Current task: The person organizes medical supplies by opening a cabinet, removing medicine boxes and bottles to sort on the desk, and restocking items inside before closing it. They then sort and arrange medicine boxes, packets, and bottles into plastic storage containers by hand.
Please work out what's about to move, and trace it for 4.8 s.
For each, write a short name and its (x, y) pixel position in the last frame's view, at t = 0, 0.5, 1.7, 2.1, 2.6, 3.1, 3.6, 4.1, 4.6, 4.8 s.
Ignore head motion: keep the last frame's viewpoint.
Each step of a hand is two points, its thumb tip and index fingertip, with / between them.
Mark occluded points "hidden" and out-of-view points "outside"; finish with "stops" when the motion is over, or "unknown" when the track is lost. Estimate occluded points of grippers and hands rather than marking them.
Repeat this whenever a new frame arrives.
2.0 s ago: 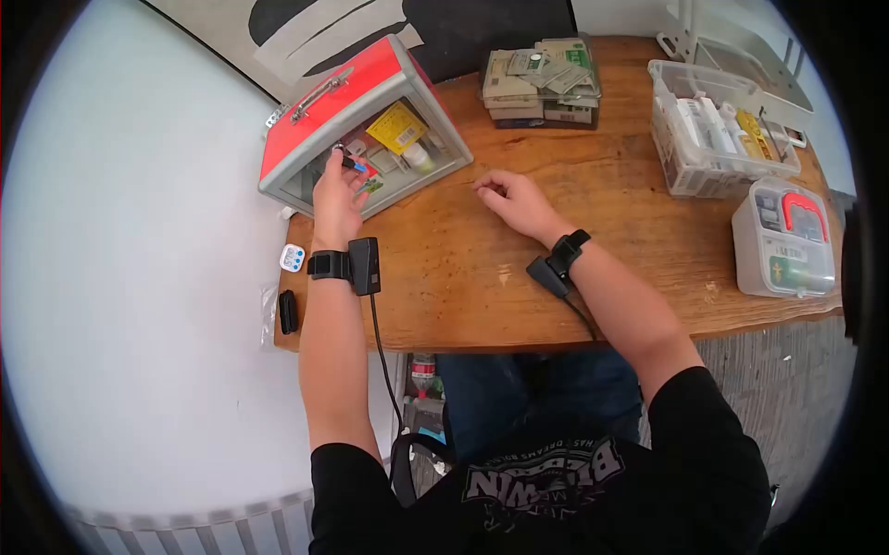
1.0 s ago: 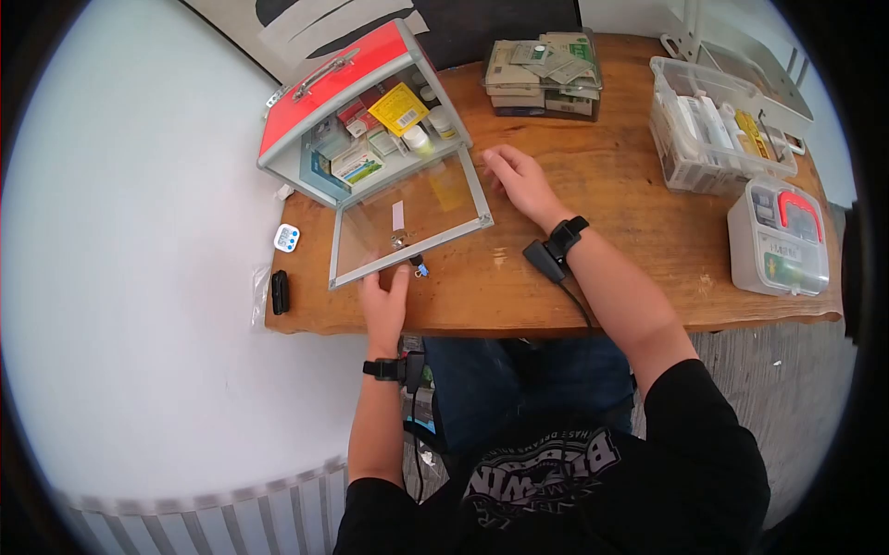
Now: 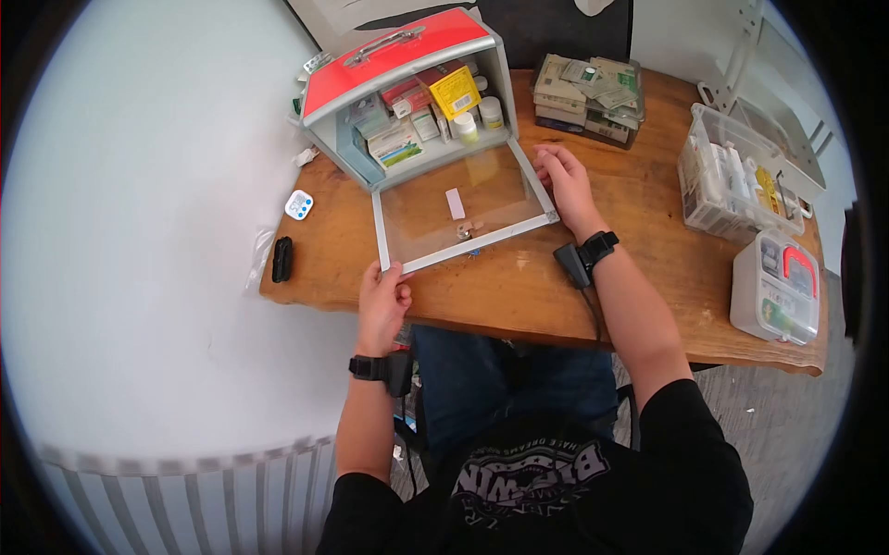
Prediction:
yellow and red medicine box: (454, 92) (454, 92) (455, 148) (635, 175) (585, 175) stops
small white-capped bottle with yellow-green label: (465, 128) (465, 128) (465, 128) (465, 128) (465, 128) (524, 141) (585, 160) (582, 159) stops
small white pill bottle: (490, 112) (490, 112) (490, 112) (490, 112) (490, 112) (490, 112) (490, 112) (481, 115) (476, 111) (516, 142)
left hand: (393, 260)/(397, 262) (362, 218)/(358, 217) (351, 213)/(348, 214) stops
right hand: (540, 153)/(531, 150) (546, 152)/(541, 144) (462, 163)/(471, 110) (644, 193)/(651, 152) (453, 139)/(450, 114) (463, 132)/(463, 117) (588, 160)/(590, 138) (472, 126)/(481, 110) (468, 121)/(466, 92) (511, 144)/(510, 119)

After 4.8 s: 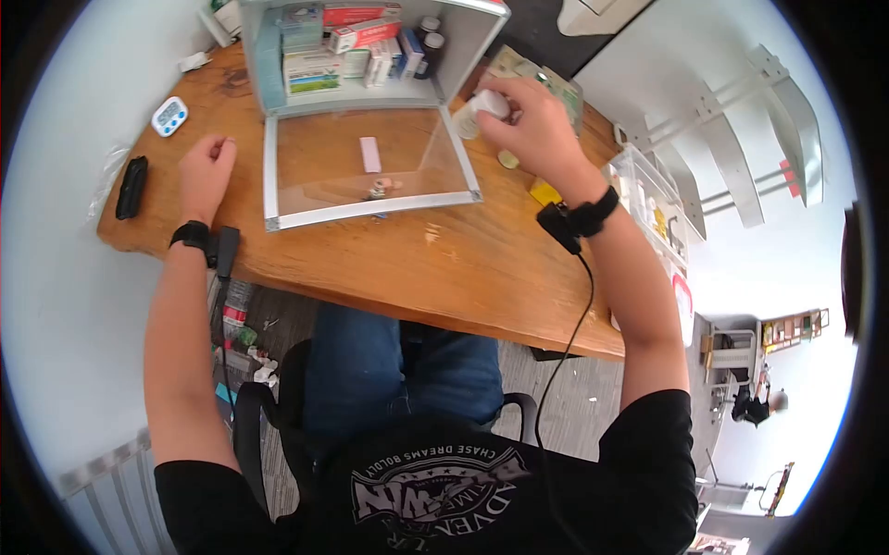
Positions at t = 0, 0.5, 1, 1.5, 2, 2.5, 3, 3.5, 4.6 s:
small white pill bottle: (479, 112) (533, 166) hidden hidden hidden (539, 163) stops
long red and white medicine boxes: (363, 28) (363, 28) (363, 28) (352, 21) (419, 118) (528, 214) (541, 207) (559, 198) (559, 198)
small clear plastic case with cartoon sticker: (300, 26) (300, 26) (300, 26) (300, 26) (300, 26) (300, 26) (300, 26) (300, 22) (565, 260)
right hand: (485, 112)/(489, 88) (530, 157)/(544, 141) (373, 44)/(365, 12) (356, 35)/outside (450, 126)/(437, 83) (537, 242)/(545, 211) (470, 176)/(474, 128) (295, 20)/(337, 15) (577, 261)/(572, 247)

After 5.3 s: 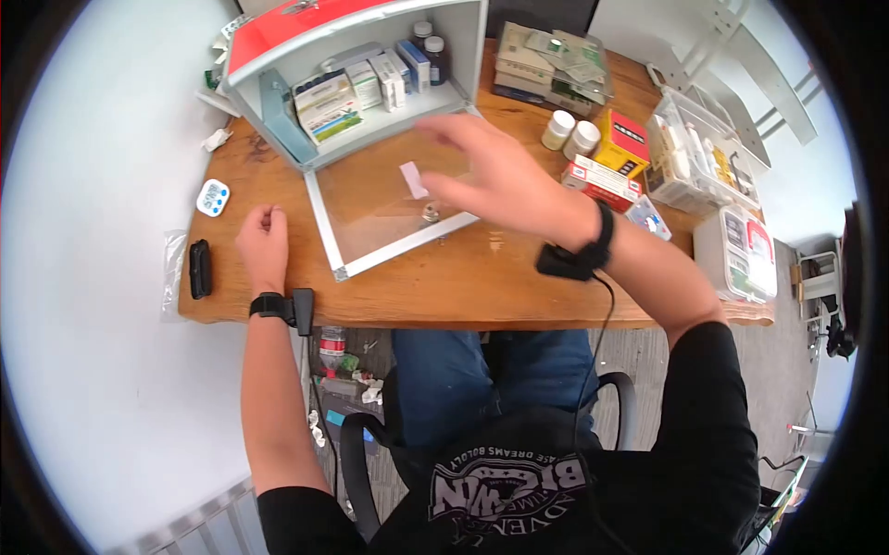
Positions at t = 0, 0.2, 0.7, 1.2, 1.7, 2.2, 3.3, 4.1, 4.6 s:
white and green medicine boxes: (328, 110) (328, 110) (322, 119) (526, 187) (586, 197) stops
large teal box: (285, 118) (285, 118) (285, 118) (285, 118) (285, 118) (285, 118) (365, 103) (508, 90) (514, 81)
right hand: (433, 179)/(427, 123) (346, 135)/(329, 87) (344, 132)/(314, 100) (552, 236)/(539, 120) (601, 228)/(594, 166) (397, 195)/(387, 134) (417, 83)/(422, 64) (520, 102)/(525, 68) (385, 87)/(398, 54)

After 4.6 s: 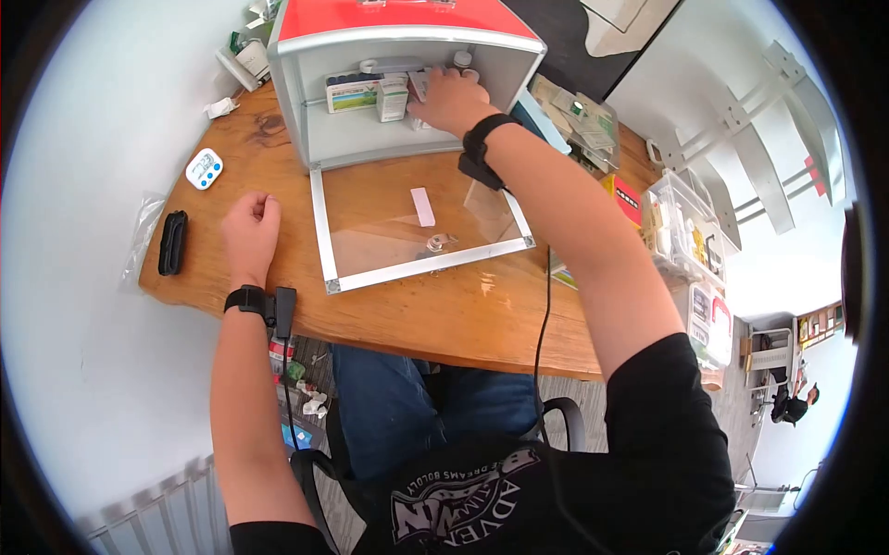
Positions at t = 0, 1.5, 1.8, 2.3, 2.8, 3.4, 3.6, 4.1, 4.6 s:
bunch of blue and white medicine boxes: (428, 94) (586, 320) (579, 297) (579, 281) stops
flat red and white medicine box: hidden (571, 343) (568, 319) (573, 303) (564, 301) (553, 299) stops
brown bottle with orange label: (463, 60) (463, 60) (463, 60) (463, 60) (463, 60) (449, 83) (445, 91) (470, 146) (520, 284)
brown bottle with blue label: (471, 76) (471, 76) (471, 76) (471, 76) (471, 76) (458, 101) (455, 109) (498, 181) (548, 302)
right hand: (414, 105)/(435, 77) (592, 355)/(601, 314) (588, 332)/(599, 297) (593, 314)/(602, 278) (567, 294)/(587, 240) (453, 80)/(460, 55) (452, 77)/(459, 62) (491, 129)/(506, 109) (532, 284)/(539, 234)

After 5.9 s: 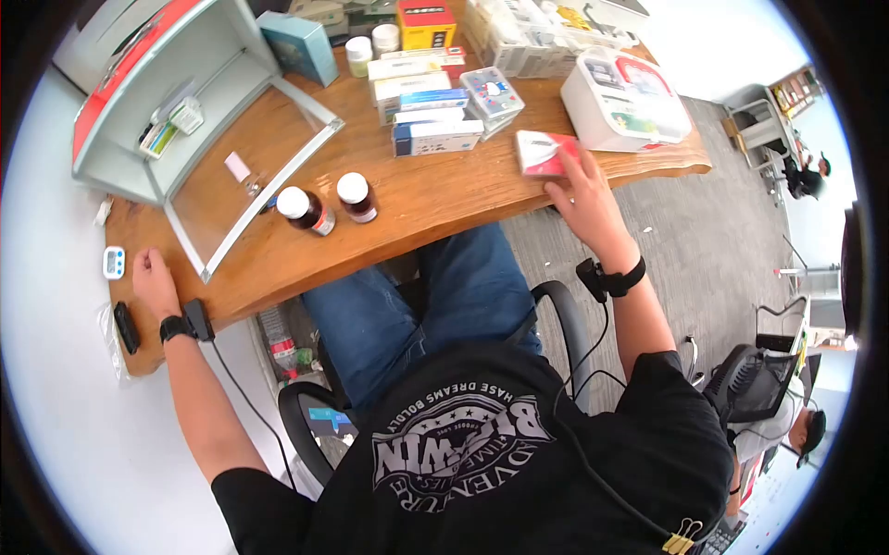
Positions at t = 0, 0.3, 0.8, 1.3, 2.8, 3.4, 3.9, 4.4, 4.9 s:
brown bottle with blue label: (357, 197) (357, 197) (407, 161) (404, 162) (347, 189) stops
left hand: (151, 249)/(153, 249) (134, 261)/(140, 256) (238, 283)/(241, 274) (333, 216)/(298, 186) (300, 226)/(275, 180) stops
right hand: (555, 186)/(561, 149) (414, 230)/(411, 175) (419, 176)/(386, 139) (425, 170)/(386, 142) (356, 196)/(330, 157) (355, 192)/(329, 154) (354, 190)/(329, 153) (353, 194)/(330, 155) (348, 200)/(329, 157)

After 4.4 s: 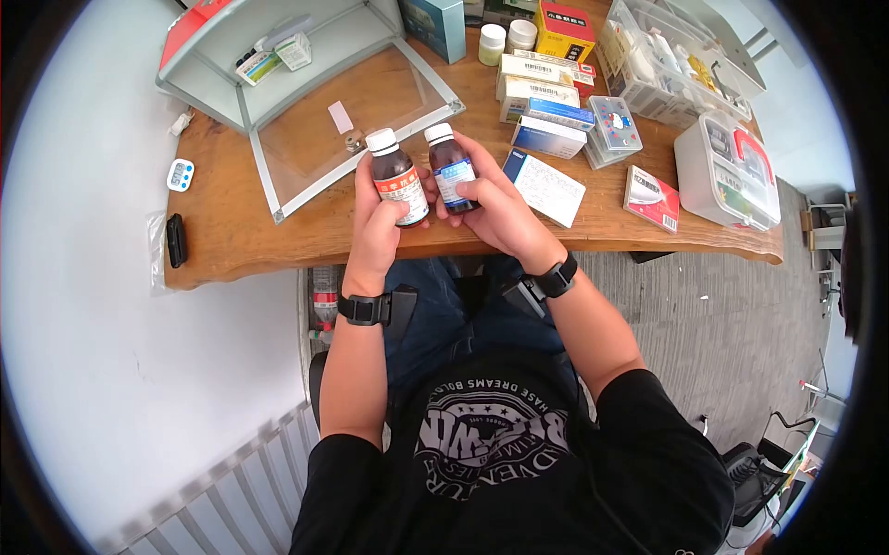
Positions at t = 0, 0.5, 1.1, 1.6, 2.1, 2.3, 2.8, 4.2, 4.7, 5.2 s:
brown bottle with blue label: (453, 171) (448, 171) (447, 172) (446, 173) (448, 172) (447, 172) (448, 173) (446, 198) stops
bunch of small medicine boxes and a slim clear case: (275, 54) (275, 54) (275, 54) (275, 54) (275, 54) (275, 54) (275, 54) (275, 54) (289, 43) (306, 46)
left hand: (400, 202)/(384, 144) (396, 200)/(380, 145) (397, 200)/(382, 143) (404, 192)/(381, 144) (395, 188)/(384, 139) (388, 190)/(373, 141) (387, 193)/(376, 144) (300, 45)/(277, 16) (307, 29)/(287, 23) (316, 41)/(301, 24)
right hand: (462, 184)/(445, 135) (455, 188)/(444, 138) (450, 187)/(442, 140) (449, 188)/(439, 141) (452, 186)/(440, 140) (450, 188)/(439, 142) (452, 187)/(441, 141) (425, 216)/(431, 161) stops

